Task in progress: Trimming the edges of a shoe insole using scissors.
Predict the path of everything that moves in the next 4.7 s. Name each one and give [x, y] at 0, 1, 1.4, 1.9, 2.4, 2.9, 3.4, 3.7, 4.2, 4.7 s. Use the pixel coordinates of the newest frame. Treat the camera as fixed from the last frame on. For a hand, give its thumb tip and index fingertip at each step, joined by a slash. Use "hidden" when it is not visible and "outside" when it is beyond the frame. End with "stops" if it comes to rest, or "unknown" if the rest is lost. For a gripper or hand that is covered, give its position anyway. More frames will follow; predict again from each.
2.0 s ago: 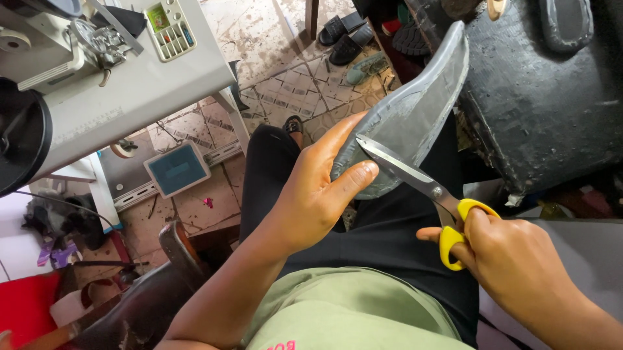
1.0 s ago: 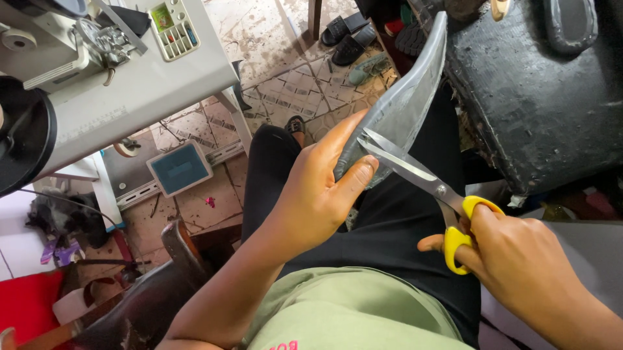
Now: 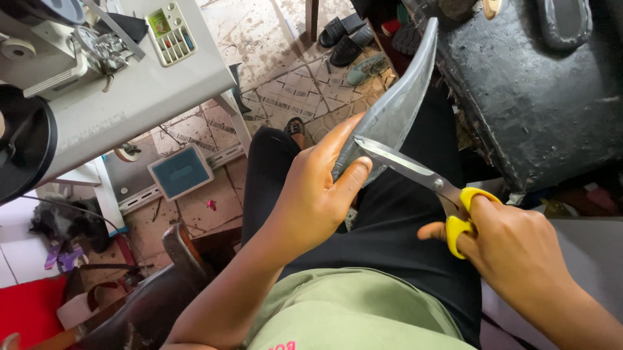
yellow-handled scissors: [437, 183] [501, 160] [489, 101] [476, 147] [410, 178] [451, 151] [453, 161] [482, 164] [488, 164] [488, 141]
gray shoe insole: [397, 111] [393, 121] [380, 165] [372, 149] [365, 134] [367, 186] [372, 176] [388, 165] [391, 166] [385, 149]
left hand: [365, 166]/[368, 117] [363, 166]/[363, 124] [360, 149]/[361, 146] [334, 146]/[349, 148] [309, 130]/[335, 125] [324, 113]/[308, 152] [344, 95]/[359, 97] [352, 128]/[381, 81] [359, 119]/[383, 87] [362, 117]/[359, 68]
right hand: [451, 225]/[478, 226] [449, 212]/[448, 215] [429, 142]/[420, 136] [435, 215]/[429, 191] [397, 236]/[401, 234] [420, 192]/[423, 180] [397, 200]/[399, 197] [412, 197]/[416, 188] [419, 193]/[416, 187] [413, 168]/[409, 167]

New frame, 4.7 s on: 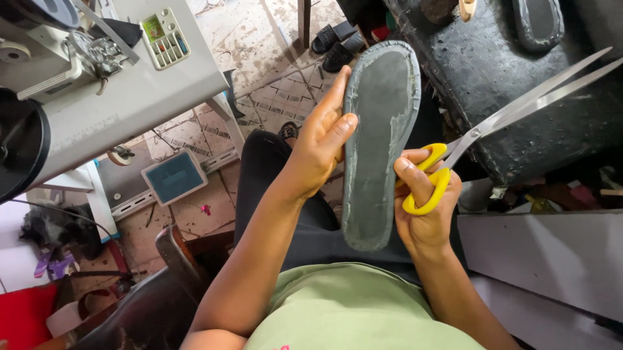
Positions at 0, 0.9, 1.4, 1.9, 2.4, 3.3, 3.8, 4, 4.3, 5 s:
yellow-handled scissors: [474, 134] [480, 105] [443, 121] [476, 135] [497, 124] [542, 119] outside outside [606, 147] [621, 151]
gray shoe insole: [377, 144] [383, 119] [326, 102] [335, 78] outside outside stops
gray shoe insole: [538, 20] [538, 20] [538, 20] [538, 20] [538, 20] [538, 20] [538, 20] outside outside [488, 51]
left hand: [354, 113]/[351, 67] [357, 118]/[363, 98] [305, 107]/[344, 97] [303, 83]/[351, 74] [326, 17]/[372, 23] unknown
right hand: [404, 162]/[401, 162] [410, 127]/[408, 128] [379, 149]/[371, 143] [421, 147]/[412, 152] [441, 141]/[430, 145] [479, 132]/[469, 137] [549, 141]/[533, 143] [545, 142]/[529, 144] [538, 139]/[523, 144] [542, 150]/[533, 154]

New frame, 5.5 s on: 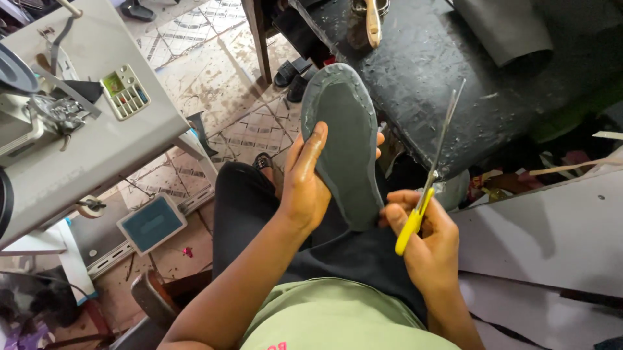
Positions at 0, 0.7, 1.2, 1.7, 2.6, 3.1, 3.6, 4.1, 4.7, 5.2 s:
yellow-handled scissors: [433, 175] [360, 175] [380, 204] [373, 223] [379, 227] [382, 219] [377, 226] [380, 229] [378, 227] [379, 218]
gray shoe insole: [345, 144] [342, 201] [353, 179] [352, 164] [362, 155] [360, 159] [356, 161] stops
left hand: [321, 124]/[359, 121] [303, 183]/[313, 182] [290, 212]/[304, 178] [299, 212]/[308, 171] [316, 215]/[316, 170] [309, 213]/[314, 168] [305, 213]/[311, 169] [305, 215]/[312, 170] [313, 211]/[315, 167] [310, 210]/[315, 168]
right hand: [387, 210]/[388, 202] [381, 197]/[379, 188] [385, 260]/[389, 242] [375, 273]/[392, 271] [377, 278]/[400, 276] [390, 266]/[398, 263] [386, 272]/[397, 266] [390, 277]/[404, 272] [391, 276]/[404, 274] [394, 263]/[403, 260]

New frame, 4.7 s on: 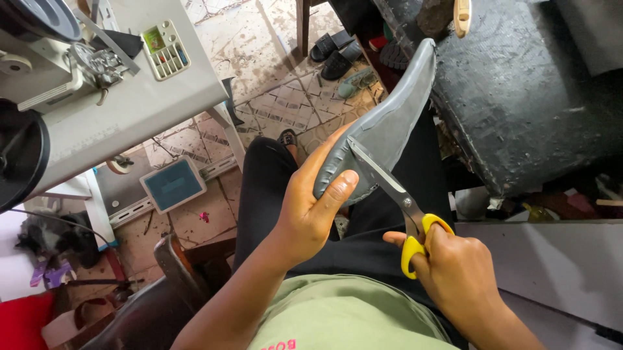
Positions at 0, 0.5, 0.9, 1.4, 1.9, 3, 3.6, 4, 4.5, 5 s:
yellow-handled scissors: [406, 202] [408, 193] [412, 196] [419, 198] [415, 201] [420, 205] [412, 201] [422, 202] [420, 205] [415, 202]
gray shoe insole: [387, 131] [383, 132] [376, 127] [377, 125] [384, 128] [384, 137] [379, 143] [380, 141] [385, 140] [386, 146]
right hand: [416, 253]/[431, 253] [420, 241]/[431, 239] [410, 239]/[430, 240] [424, 246]/[445, 245] [406, 250]/[420, 244] [427, 254]/[452, 251] [427, 252]/[439, 247] [430, 247]/[439, 242] [419, 247]/[449, 249] [427, 248]/[441, 246]

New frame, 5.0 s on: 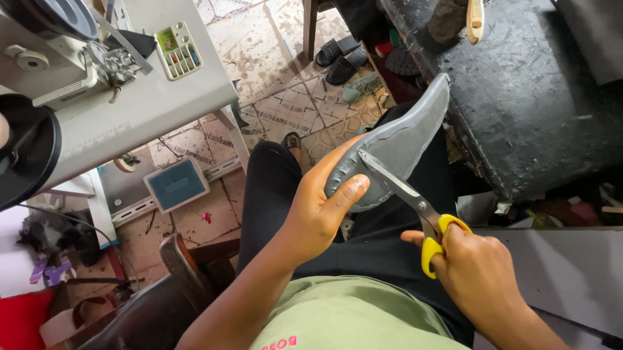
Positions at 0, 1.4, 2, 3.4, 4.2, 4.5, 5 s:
left hand: [364, 181]/[370, 140] [368, 186]/[375, 140] [368, 183]/[377, 139] [369, 195]/[374, 140] [367, 191]/[370, 138] stops
right hand: [433, 251]/[447, 249] [427, 254]/[450, 253] [413, 252]/[425, 254] [435, 252]/[454, 250] [447, 240]/[466, 237] [441, 248]/[464, 237] [443, 248]/[469, 245]

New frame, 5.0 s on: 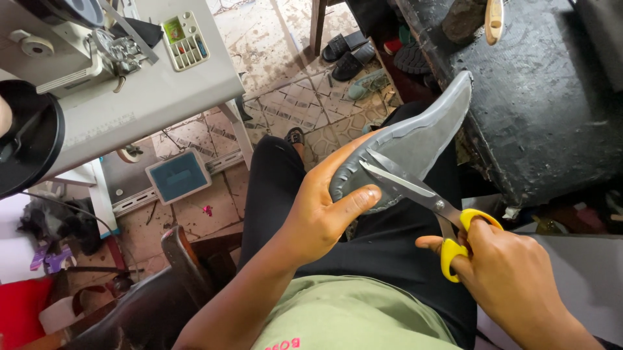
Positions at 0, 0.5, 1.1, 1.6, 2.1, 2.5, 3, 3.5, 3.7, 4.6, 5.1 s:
yellow-handled scissors: [439, 204] [438, 202] [440, 203] [441, 207] [434, 202] [443, 195] [423, 197] [406, 205] [401, 207] [409, 199] [412, 204]
gray shoe insole: [410, 146] [406, 149] [405, 138] [406, 141] [402, 141] [394, 143] [380, 149] [383, 150] [386, 150] [386, 153] [395, 156]
left hand: [377, 191]/[382, 137] [377, 191]/[381, 140] [378, 190]/[387, 132] [379, 192]/[389, 134] [378, 188]/[384, 132] [367, 173]/[365, 140] [355, 158]/[366, 134] [352, 168]/[364, 127] [352, 172]/[367, 128] [361, 170]/[370, 131] [372, 185]/[379, 140]
right hand: [450, 249]/[476, 247] [456, 247]/[473, 246] [451, 244]/[476, 243] [454, 254]/[479, 247] [452, 247]/[470, 246] [420, 247]/[433, 251] [395, 259]/[410, 244] [407, 258]/[418, 252] [407, 263]/[415, 254] [420, 249]/[431, 250] [407, 246]/[421, 243]

